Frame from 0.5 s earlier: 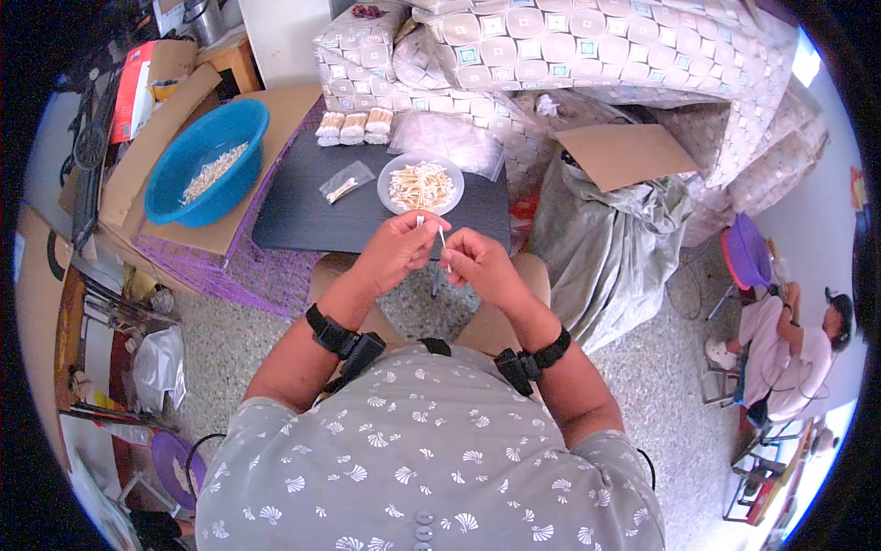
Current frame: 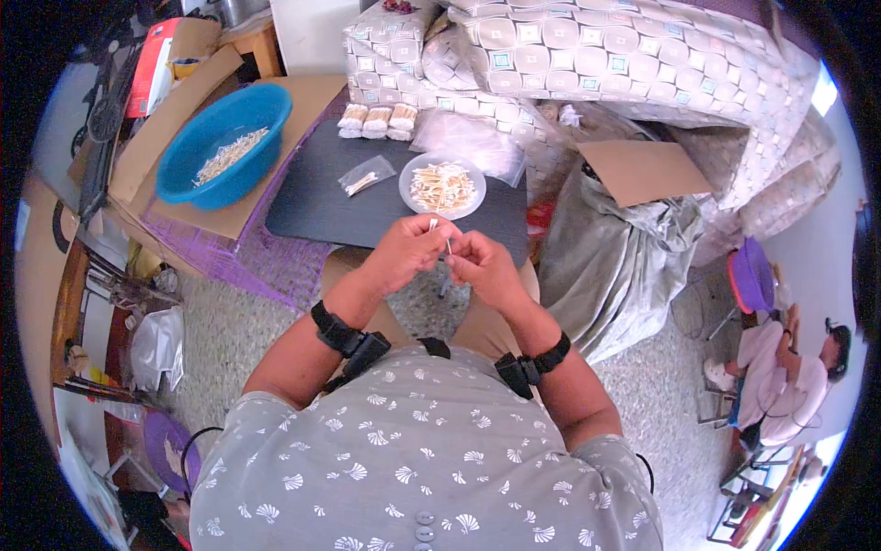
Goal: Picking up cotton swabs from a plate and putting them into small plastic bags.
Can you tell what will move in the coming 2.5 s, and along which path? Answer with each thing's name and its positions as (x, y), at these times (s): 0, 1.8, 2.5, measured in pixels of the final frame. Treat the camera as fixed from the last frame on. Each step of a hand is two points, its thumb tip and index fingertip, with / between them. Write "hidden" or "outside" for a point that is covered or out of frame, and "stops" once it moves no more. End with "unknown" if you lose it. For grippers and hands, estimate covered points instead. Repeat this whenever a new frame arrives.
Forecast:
small bunch of cotton swabs: (432, 226) (398, 202) (397, 209)
left hand: (448, 228)/(455, 240) (403, 202)/(418, 207) (408, 206)/(419, 212)
right hand: (448, 260)/(451, 256) (459, 228)/(461, 215) (457, 196)/(460, 191)

